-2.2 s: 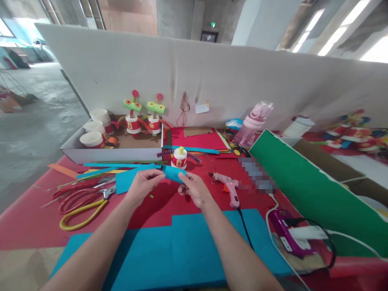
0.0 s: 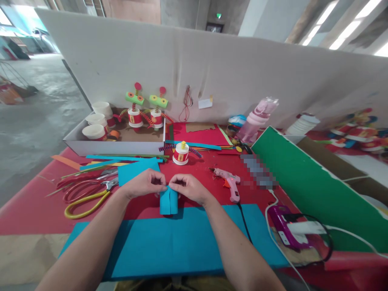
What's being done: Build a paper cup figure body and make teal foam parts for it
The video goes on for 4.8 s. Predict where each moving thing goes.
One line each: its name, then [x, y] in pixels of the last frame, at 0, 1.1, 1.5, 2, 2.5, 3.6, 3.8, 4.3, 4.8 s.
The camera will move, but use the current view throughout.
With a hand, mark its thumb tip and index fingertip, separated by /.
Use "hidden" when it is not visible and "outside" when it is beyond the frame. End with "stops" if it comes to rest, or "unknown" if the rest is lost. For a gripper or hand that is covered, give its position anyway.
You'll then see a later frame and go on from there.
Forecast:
teal foam rectangle: [169, 201] [171, 167] [171, 169] [168, 166] hidden [171, 169] stops
left hand: [169, 189]/[164, 191] [170, 171]/[166, 175] [170, 171]/[163, 177] [166, 167]/[159, 174] unknown
right hand: [168, 185]/[170, 188] [177, 168]/[176, 170] [181, 165]/[177, 171] [193, 158]/[181, 165] [186, 162]/[179, 169] [176, 170]/[177, 175] [177, 169]/[176, 173] [175, 173]/[178, 175] [177, 169]/[177, 172]

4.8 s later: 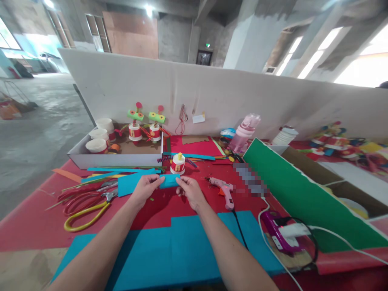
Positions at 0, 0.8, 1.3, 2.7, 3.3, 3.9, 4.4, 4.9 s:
teal foam rectangle: [169, 180] [171, 185] [171, 184] [170, 188] [173, 200] [180, 187] [185, 193] [186, 193]
left hand: [167, 177]/[161, 188] [166, 183]/[168, 183] [166, 183]/[167, 184] [165, 182]/[165, 185] [169, 188]/[170, 185] [177, 190]/[172, 189] [182, 196]/[185, 194] [184, 198]/[187, 196]
right hand: [175, 179]/[175, 182] [175, 181]/[174, 181] [174, 181]/[171, 180] [175, 181]/[174, 181] [174, 185]/[172, 184] [187, 199]/[190, 192] [185, 199]/[185, 197] [186, 200]/[183, 197]

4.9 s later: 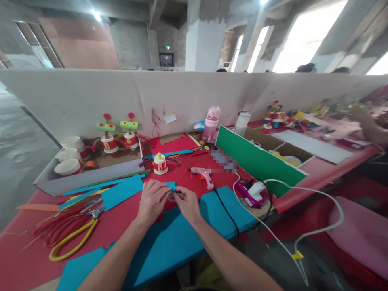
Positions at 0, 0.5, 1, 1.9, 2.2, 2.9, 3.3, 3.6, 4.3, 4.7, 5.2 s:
teal foam rectangle: [170, 187] [170, 189] [170, 187] [174, 177] [173, 177] [173, 177] [171, 177] [168, 179] [173, 178] stops
right hand: [171, 192]/[169, 191] [171, 194]/[170, 193] [172, 194]/[169, 192] [179, 186]/[179, 188] [173, 187]/[174, 191] stops

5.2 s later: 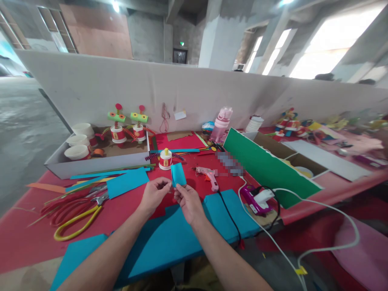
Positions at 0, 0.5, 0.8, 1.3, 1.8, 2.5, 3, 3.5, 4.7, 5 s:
teal foam rectangle: [178, 175] [179, 175] [178, 178] [173, 180] stops
left hand: [173, 184]/[172, 186] [170, 181]/[170, 182] [167, 183]/[168, 168] [171, 184]/[167, 185] [170, 181]/[166, 185] [171, 183]/[167, 186] [170, 183]/[166, 186] [169, 181]/[165, 183] [170, 183]/[165, 190] [172, 186]/[169, 186]
right hand: [177, 184]/[177, 186] [180, 182]/[183, 187] [182, 185]/[186, 189] [186, 183]/[188, 182] [181, 188]/[184, 186] [187, 186]/[177, 182] [185, 185]/[182, 186] [191, 182]/[190, 182] [182, 184]/[184, 186] [182, 184]/[184, 186]

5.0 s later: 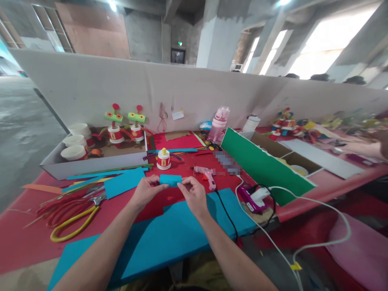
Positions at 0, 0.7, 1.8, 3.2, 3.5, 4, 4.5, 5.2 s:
teal foam rectangle: [171, 180] [170, 180] [172, 182] [151, 185] [152, 187] [146, 179] [147, 181] [151, 177]
left hand: [170, 186]/[167, 185] [169, 182]/[165, 186] [169, 183]/[167, 185] [136, 165]/[140, 169] [148, 177]/[147, 179] [147, 174]/[147, 178] [147, 172]/[146, 177] [146, 173]/[144, 177]
right hand: [179, 183]/[181, 185] [177, 183]/[181, 186] [177, 182]/[176, 188] [155, 173]/[156, 176] [154, 174]/[155, 174] [148, 179]/[150, 175] [153, 174]/[155, 180] [158, 171]/[159, 177]

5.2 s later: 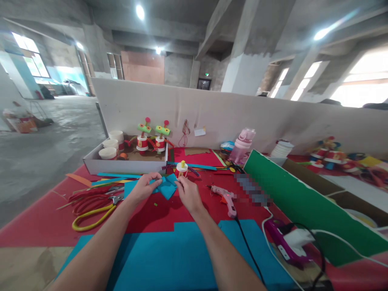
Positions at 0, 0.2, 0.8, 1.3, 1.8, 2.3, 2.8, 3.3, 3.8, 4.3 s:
teal foam rectangle: [168, 186] [164, 185] [160, 189] [157, 192] [155, 192] [149, 181] [156, 195] [191, 182] [207, 167] [218, 157]
left hand: [164, 180]/[161, 185] [162, 178]/[159, 183] [161, 181]/[158, 185] [161, 181]/[156, 185] [160, 180]/[157, 184] [148, 170]/[147, 169] [146, 185]/[146, 185] [147, 176]/[144, 178] [156, 181]/[159, 181] [146, 180]/[147, 177]
right hand: [176, 181]/[176, 187] [178, 180]/[174, 183] [171, 193]/[166, 194] [169, 197]/[165, 200] [163, 199]/[160, 198] [172, 184]/[168, 193] [166, 187]/[164, 193] [206, 178]/[205, 181] unknown

